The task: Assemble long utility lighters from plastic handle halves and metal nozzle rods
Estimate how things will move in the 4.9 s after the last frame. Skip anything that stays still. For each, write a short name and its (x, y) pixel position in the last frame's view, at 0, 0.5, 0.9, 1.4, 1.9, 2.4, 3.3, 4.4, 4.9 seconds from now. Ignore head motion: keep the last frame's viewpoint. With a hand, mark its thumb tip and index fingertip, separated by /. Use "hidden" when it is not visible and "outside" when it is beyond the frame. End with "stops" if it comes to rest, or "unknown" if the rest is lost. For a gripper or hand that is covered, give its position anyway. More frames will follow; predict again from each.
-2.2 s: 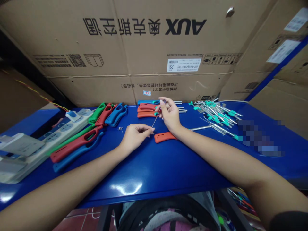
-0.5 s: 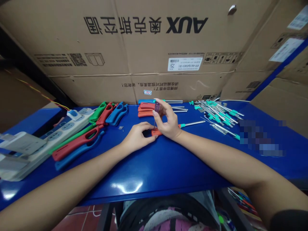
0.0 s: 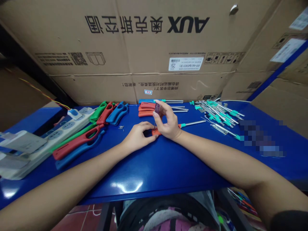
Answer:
small purple-handled screwdriver: (157, 112) (157, 112) (156, 114) (158, 114) (159, 114) (157, 115) (154, 117) stops
right hand: (155, 115)/(155, 101) (155, 116)/(155, 101) (153, 117)/(152, 103) (150, 116)/(153, 103) (152, 114)/(156, 105) (150, 114)/(151, 108) (145, 119)/(144, 115) (147, 114)/(140, 113) (146, 121)/(143, 115)

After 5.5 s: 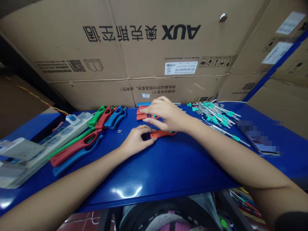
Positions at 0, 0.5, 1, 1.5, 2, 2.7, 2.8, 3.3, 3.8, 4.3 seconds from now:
right hand: (146, 121)/(142, 116) (147, 120)/(144, 119) (147, 120)/(143, 118) (146, 121)/(143, 120) (145, 121)/(145, 123) (148, 124)/(146, 126) (147, 123)/(147, 125) (150, 119)/(141, 120) (145, 119)/(148, 121) (151, 121)/(147, 123)

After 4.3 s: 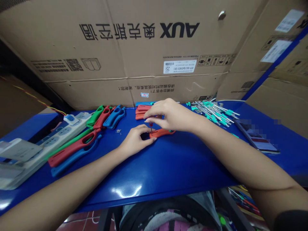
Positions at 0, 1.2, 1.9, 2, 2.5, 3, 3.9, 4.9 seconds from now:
small purple-handled screwdriver: (151, 123) (151, 123) (151, 124) (152, 124) (192, 96) hidden hidden hidden
red utility lighter: (165, 132) (165, 132) (160, 134) (159, 134) (163, 132) (161, 123) (154, 115) (154, 114)
left hand: (156, 138)/(156, 133) (156, 138)/(156, 133) (156, 138)/(156, 134) (156, 138)/(157, 135) (147, 139)/(148, 134) (145, 126)/(147, 123) (142, 116)/(144, 112) (142, 115)/(142, 111)
right hand: (149, 120)/(146, 123) (148, 121)/(147, 125) (145, 118)/(149, 121) (146, 116)/(150, 120) (192, 91)/(193, 94) (198, 108)/(197, 109) (184, 112)/(182, 109) (184, 106)/(177, 105)

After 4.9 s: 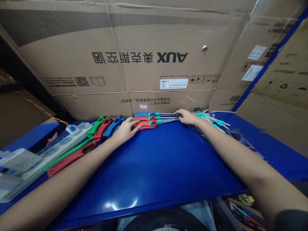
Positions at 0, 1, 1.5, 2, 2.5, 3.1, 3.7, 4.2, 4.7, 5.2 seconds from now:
blue plastic handle half: (112, 127) (112, 127) (116, 121) (115, 123) (115, 122) (114, 118) (157, 144) (156, 141) (159, 138) (158, 138)
blue plastic handle half: hidden hidden hidden hidden hidden hidden (157, 146) (156, 144) (159, 142) (163, 147)
left hand: (141, 125)/(140, 122) (141, 126)/(140, 123) (118, 126)/(111, 123) (117, 128)/(110, 126) (116, 127)/(111, 125) (114, 121)/(111, 122) (155, 147)/(158, 140) (152, 145)/(153, 137) (151, 144)/(152, 136) (150, 142)/(151, 136)
right hand: (180, 117)/(173, 116) (171, 122)/(169, 121) (168, 139)/(166, 138) (170, 137)/(167, 135) (169, 138)/(166, 136) (169, 137)/(166, 135) (166, 148)/(166, 145) (167, 146)/(168, 145) (170, 136)/(170, 137) (170, 140)/(173, 143)

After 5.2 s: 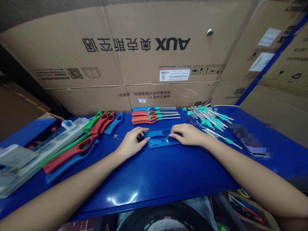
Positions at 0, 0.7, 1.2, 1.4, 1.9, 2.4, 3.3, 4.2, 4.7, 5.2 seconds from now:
blue plastic handle half: (157, 133) (150, 130) stops
blue plastic handle half: (163, 142) (164, 143) (162, 141) (160, 140) (151, 138) (150, 137) (151, 138) (152, 139) stops
metal nozzle rod with wire: (223, 138) (223, 138) (223, 138) (222, 137) (202, 116) (170, 130) (169, 132) (169, 135) stops
left hand: (149, 137)/(150, 131) (158, 150)/(160, 141) (156, 146)/(158, 141) (154, 145)/(156, 140) (144, 143)/(146, 138) (142, 143)/(145, 138) (149, 141)/(150, 130) (150, 136)/(153, 134) (150, 137)/(152, 135) (150, 139)/(153, 137)
right hand: (170, 135)/(173, 138) (191, 117)/(193, 119) (215, 131)/(212, 130) (212, 132)/(212, 130) (198, 116)/(199, 115) (172, 132)/(168, 131) (170, 135)/(169, 132) (170, 136)/(168, 136) (169, 135)/(167, 135) (169, 137)/(168, 138)

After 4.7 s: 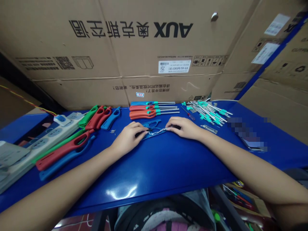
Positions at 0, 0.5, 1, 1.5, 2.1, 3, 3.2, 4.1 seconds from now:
blue plastic handle half: (151, 134) (152, 135) (153, 136) (155, 138) stops
metal nozzle rod with wire: (167, 129) (168, 131) (170, 133) (171, 135) (170, 137) (172, 135) stops
left hand: (148, 132)/(151, 130) (149, 134)/(151, 132) (150, 135)/(154, 133) (151, 137)/(156, 134) (151, 138)/(157, 134) (152, 138)/(157, 135) (152, 138)/(157, 135) (151, 140)/(154, 137)
right hand: (168, 129)/(166, 129) (168, 132)/(167, 133) (171, 132)/(170, 134) (173, 135)/(173, 138) (166, 142)/(162, 139) (160, 135)/(162, 135) (163, 133)/(166, 131) (161, 140)/(161, 139)

